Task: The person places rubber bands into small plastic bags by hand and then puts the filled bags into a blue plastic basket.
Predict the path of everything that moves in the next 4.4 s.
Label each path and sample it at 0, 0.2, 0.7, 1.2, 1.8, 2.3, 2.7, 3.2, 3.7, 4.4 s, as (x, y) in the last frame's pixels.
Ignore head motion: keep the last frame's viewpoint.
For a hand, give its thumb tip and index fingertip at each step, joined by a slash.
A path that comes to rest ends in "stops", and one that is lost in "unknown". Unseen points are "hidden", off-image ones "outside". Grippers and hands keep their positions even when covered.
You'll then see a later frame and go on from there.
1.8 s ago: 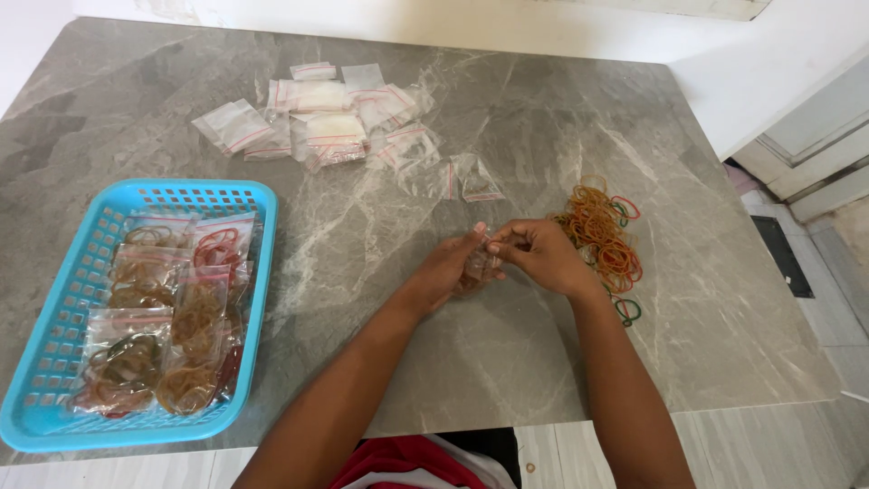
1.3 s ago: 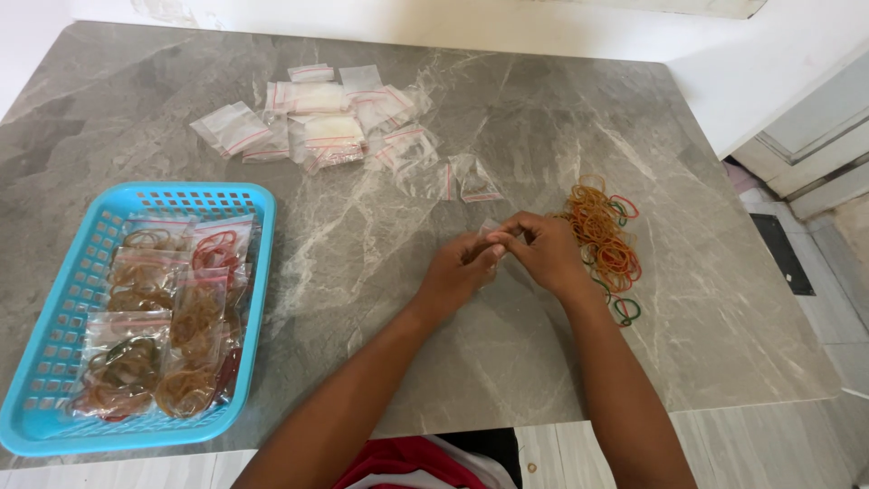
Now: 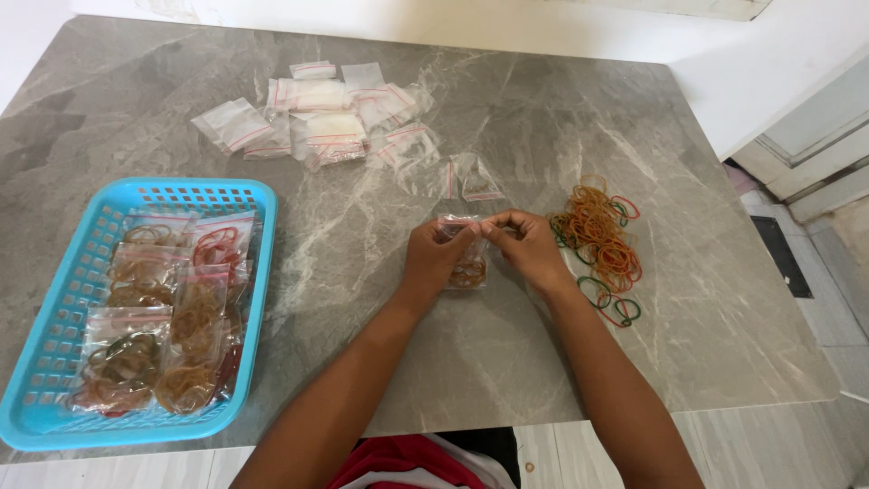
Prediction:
small clear zip bag of tan rubber bands: (466, 255) (466, 256) (465, 254) (470, 254) (470, 259) (470, 259) (473, 258) (491, 246) stops
left hand: (480, 228)/(472, 234) (479, 229)/(475, 228) (475, 227)/(472, 228) (474, 228)/(469, 236) (479, 233)/(475, 232) (480, 233)/(476, 233) (479, 232)/(476, 236) (484, 237)/(482, 237) (487, 245)/(485, 251) (489, 246)/(486, 254)
right hand: (484, 227)/(485, 228) (484, 227)/(486, 228) (486, 226)/(486, 225) (490, 227)/(489, 227) (484, 229)/(484, 228) (486, 230)/(486, 228) (492, 227)/(490, 226) (506, 218)/(501, 220) (503, 218)/(503, 226) (489, 212)/(495, 237)

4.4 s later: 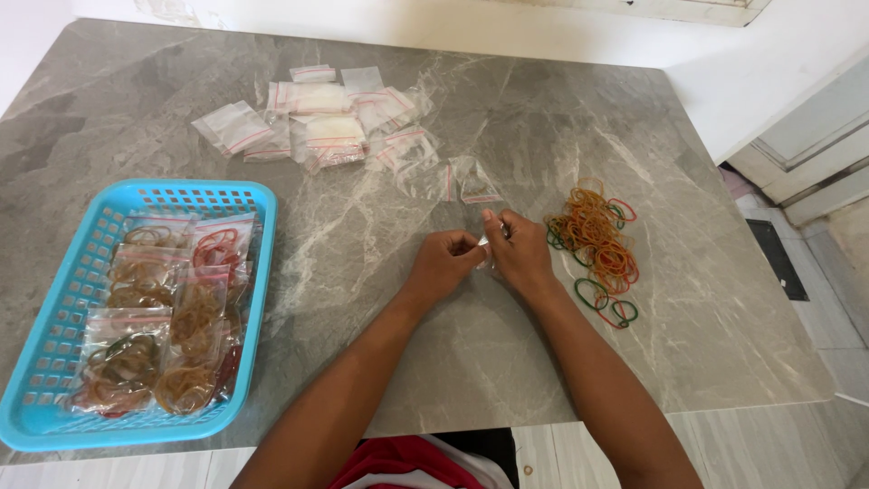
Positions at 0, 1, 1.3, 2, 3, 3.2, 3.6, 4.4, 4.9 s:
small clear zip bag of tan rubber bands: (486, 250) (481, 252) (481, 255) (493, 249) (498, 243) (497, 243) (498, 240) (474, 227) (479, 221)
left hand: (488, 246)/(485, 254) (474, 231)/(473, 232) (473, 230)/(472, 233) (479, 233)/(476, 240) (479, 234)/(476, 239) (479, 233)/(475, 239) (478, 235)/(477, 241) (472, 228)/(466, 232) (471, 229)/(472, 229)
right hand: (488, 213)/(494, 238) (485, 221)/(483, 230) (480, 222)/(480, 230) (490, 213)/(490, 225) (501, 208)/(499, 223) (503, 208)/(499, 223) (508, 206)/(503, 221) (480, 226)/(480, 228) (475, 224)/(479, 223)

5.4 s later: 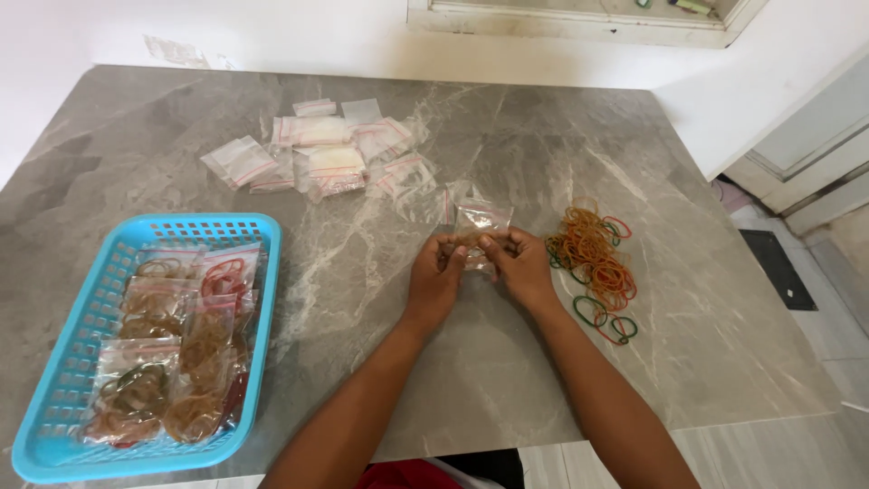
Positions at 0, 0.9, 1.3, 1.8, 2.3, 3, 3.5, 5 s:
small clear zip bag of tan rubber bands: (479, 238) (260, 310) (184, 354) (163, 384) (158, 396) (160, 397) (144, 388) (144, 388)
left hand: (462, 249)/(463, 243) (208, 366)/(206, 348) (130, 399)/(125, 385) (115, 432)/(94, 418) (112, 461)/(88, 448) (140, 474)/(107, 462) outside (350, 210)/(337, 187)
right hand: (482, 239)/(484, 237) (278, 311)/(260, 298) (194, 347)/(176, 340) (182, 372)/(161, 351) (172, 398)/(164, 378) (169, 420)/(164, 405) (232, 244)/(222, 245) (353, 188)/(354, 163)

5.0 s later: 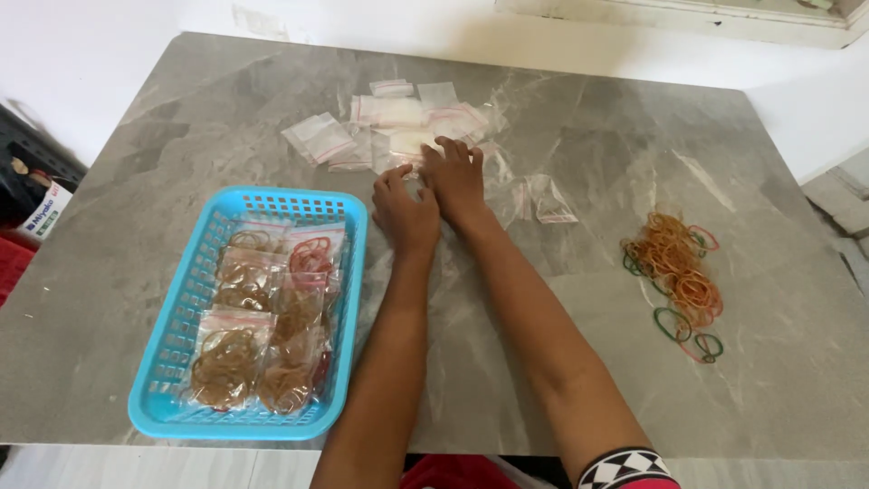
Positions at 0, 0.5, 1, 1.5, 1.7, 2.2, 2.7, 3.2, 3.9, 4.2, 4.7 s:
small empty clear zip bag: hidden (419, 176) (426, 186) (464, 200) (449, 188) (453, 192) (431, 207) (445, 202) (527, 252) (522, 247) (519, 248)
left hand: (420, 195)/(410, 170) (418, 190)/(411, 163) (427, 192)/(412, 166) (450, 212)/(449, 189) (438, 201)/(434, 182) (453, 202)/(444, 184) (427, 210)/(413, 192) (436, 206)/(422, 185) (516, 243)/(518, 234) (520, 249)/(514, 211) (532, 270)/(528, 247)
right hand: (422, 171)/(424, 146) (419, 178)/(426, 175) (435, 183)/(435, 177) (487, 206)/(487, 193) (465, 200)/(466, 183) (466, 204)/(466, 197) (447, 212)/(444, 208) (458, 209)/(462, 189) (544, 255)/(538, 238) (533, 254)/(536, 225) (528, 252)/(534, 255)

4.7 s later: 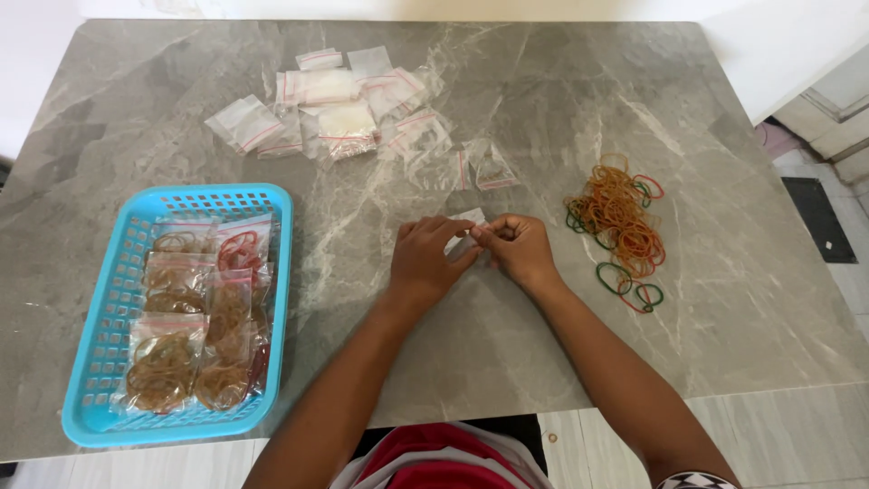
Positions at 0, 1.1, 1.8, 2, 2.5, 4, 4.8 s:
small empty clear zip bag: (464, 228) (472, 221) (471, 211) (467, 209) (457, 229) stops
left hand: (478, 250)/(472, 226) (467, 233)/(465, 230) (467, 237)/(466, 231) (467, 235)/(460, 232) (464, 232)/(452, 223) (462, 244)/(450, 243) (455, 242)/(448, 244)
right hand: (474, 231)/(481, 233) (469, 233)/(474, 228) (470, 234)/(472, 225) (469, 230)/(468, 223) (470, 232)/(466, 225) (477, 238)/(467, 234) (472, 239)/(462, 235)

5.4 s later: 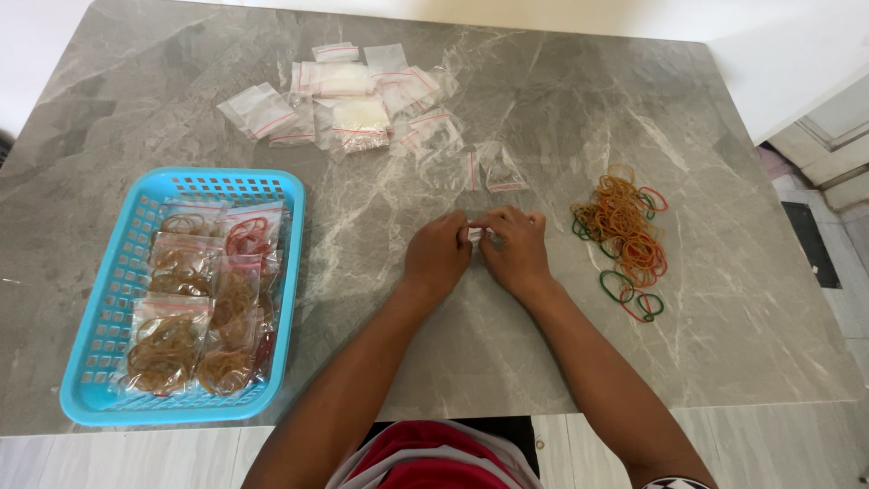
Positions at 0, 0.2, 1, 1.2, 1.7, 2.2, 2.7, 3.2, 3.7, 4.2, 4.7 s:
left hand: (462, 240)/(457, 241) (464, 241)/(457, 241) (464, 236)/(456, 225) (462, 235)/(457, 225) (458, 234)/(456, 224) (461, 236)/(460, 226) (460, 237)/(458, 225) (473, 234)/(455, 222) (483, 261)/(483, 204) (491, 261)/(476, 206) (494, 252)/(476, 214)
right hand: (483, 235)/(472, 228) (485, 235)/(474, 225) (489, 226)/(480, 211) (487, 224)/(485, 205) (488, 228)/(488, 207) (488, 224)/(487, 213) (482, 225)/(485, 217) (477, 226)/(485, 225) (488, 231)/(485, 231) (485, 235)/(482, 239) (519, 208)/(510, 241)

